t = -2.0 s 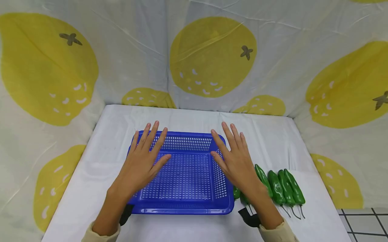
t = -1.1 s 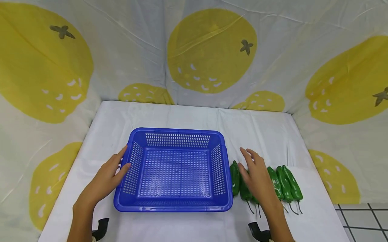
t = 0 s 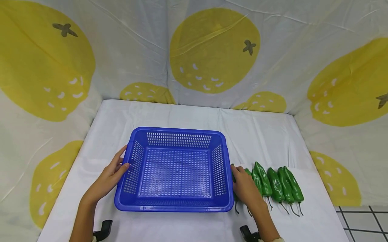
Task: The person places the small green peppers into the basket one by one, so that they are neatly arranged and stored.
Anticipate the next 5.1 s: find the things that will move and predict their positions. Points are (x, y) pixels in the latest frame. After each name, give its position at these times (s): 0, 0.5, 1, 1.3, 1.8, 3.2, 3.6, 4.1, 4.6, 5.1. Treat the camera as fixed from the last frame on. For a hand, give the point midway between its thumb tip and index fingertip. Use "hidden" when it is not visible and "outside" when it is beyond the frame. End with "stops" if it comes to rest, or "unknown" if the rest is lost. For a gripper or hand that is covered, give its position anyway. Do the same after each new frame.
small green pepper: (235, 183) (235, 182) (238, 180) (242, 168) (240, 151) (183, 144) (171, 144) (160, 148) (154, 151) (146, 163)
right hand: (233, 172) (235, 172) (238, 170) (243, 162) (241, 144) (182, 137) (170, 138) (158, 141) (153, 145) (147, 156)

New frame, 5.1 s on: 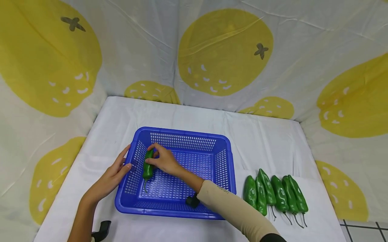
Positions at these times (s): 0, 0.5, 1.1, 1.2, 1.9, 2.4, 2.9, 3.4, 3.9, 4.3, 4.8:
small green pepper: (250, 191) (250, 191) (250, 191) (250, 191) (250, 191) (250, 191) (250, 191) (248, 193) (245, 192) (246, 190) (249, 178)
right hand: (149, 157) (149, 156) (156, 152) (157, 151) (193, 143) (237, 152) (254, 178) (252, 185) (247, 187) (248, 183) (251, 172)

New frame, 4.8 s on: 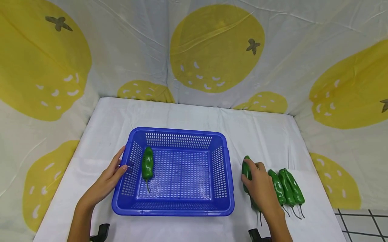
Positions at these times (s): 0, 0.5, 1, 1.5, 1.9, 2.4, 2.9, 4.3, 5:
small green pepper: (247, 174) (241, 162) (234, 151) (216, 148) (202, 149) (190, 152) (180, 153) (160, 164) (155, 166)
right hand: (248, 168) (242, 156) (234, 146) (216, 143) (201, 145) (187, 148) (177, 149) (156, 157) (155, 159)

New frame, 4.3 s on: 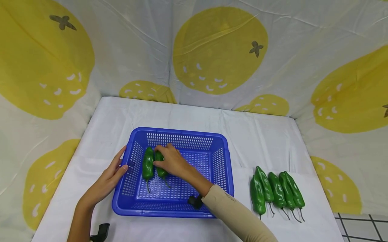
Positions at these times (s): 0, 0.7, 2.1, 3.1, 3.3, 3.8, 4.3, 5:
small green pepper: (258, 195) (258, 195) (258, 195) (258, 195) (261, 196) (260, 196) (259, 196) (260, 186)
right hand: (156, 158) (156, 159) (234, 149) (263, 181) (263, 184) (263, 187) (260, 186) (260, 177)

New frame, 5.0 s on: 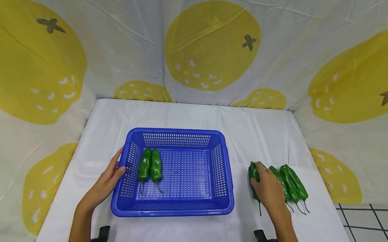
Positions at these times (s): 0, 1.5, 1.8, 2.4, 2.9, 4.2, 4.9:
small green pepper: (254, 180) (213, 143) (201, 143) (184, 150) (175, 156) (164, 165) (165, 162)
right hand: (259, 172) (215, 135) (202, 135) (181, 141) (172, 149) (162, 155) (170, 146)

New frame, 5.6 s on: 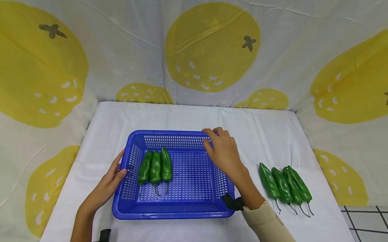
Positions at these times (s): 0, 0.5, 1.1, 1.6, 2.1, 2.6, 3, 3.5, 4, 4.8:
small green pepper: (269, 181) (269, 181) (269, 181) (266, 179) (265, 179) (265, 178) (265, 172) (258, 160) (249, 150) (231, 142)
right hand: (207, 136) (247, 148) (271, 168) (272, 177) (271, 175) (270, 173) (269, 167) (263, 154) (252, 144) (232, 135)

